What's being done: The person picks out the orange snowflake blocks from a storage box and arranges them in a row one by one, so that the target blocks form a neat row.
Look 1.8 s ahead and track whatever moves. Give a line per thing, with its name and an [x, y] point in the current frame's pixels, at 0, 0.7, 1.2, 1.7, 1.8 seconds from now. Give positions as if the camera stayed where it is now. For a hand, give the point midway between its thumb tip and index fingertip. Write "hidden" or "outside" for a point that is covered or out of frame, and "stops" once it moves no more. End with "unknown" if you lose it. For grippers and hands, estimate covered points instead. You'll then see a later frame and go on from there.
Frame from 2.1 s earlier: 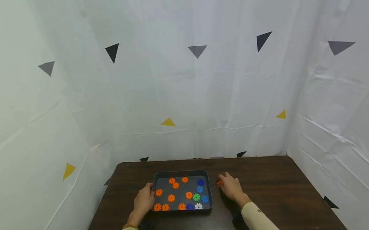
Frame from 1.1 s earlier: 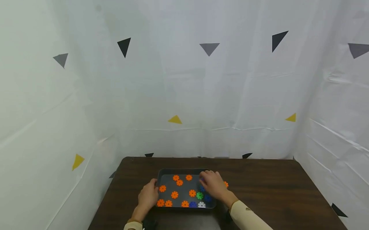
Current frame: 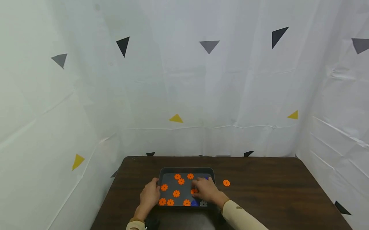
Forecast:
orange snowflake block: [194, 192] [195, 191] [198, 187] [205, 180] [206, 179]
right hand: [193, 189] [194, 191] [196, 185] [202, 179] [203, 178]

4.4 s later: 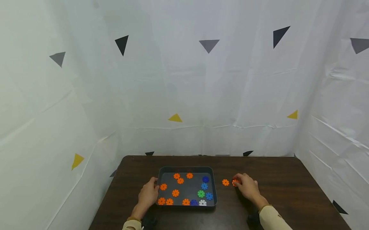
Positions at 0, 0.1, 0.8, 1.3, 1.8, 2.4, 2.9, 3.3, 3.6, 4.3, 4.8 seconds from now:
right hand: [232, 178] [233, 178] [225, 174] [209, 174] [201, 179] [191, 186] [184, 195] [184, 196] [185, 197] [187, 198] [185, 195]

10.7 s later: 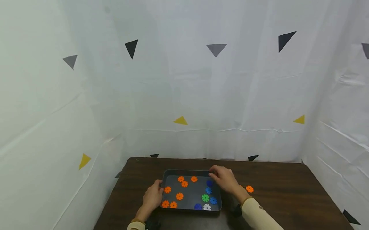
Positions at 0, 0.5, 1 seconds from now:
right hand: [209, 170] [202, 172] [197, 172]

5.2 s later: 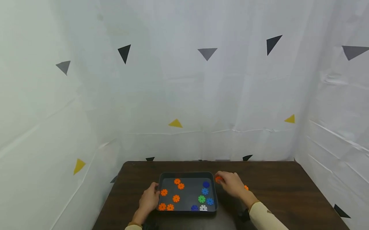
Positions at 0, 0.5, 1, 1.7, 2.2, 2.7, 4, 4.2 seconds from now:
orange snowflake block: [219, 179] [229, 180] [241, 182] [249, 183] [254, 184] [254, 187] stops
right hand: [216, 176] [226, 177] [237, 179] [245, 179] [250, 180] [251, 183] [229, 173] [223, 174]

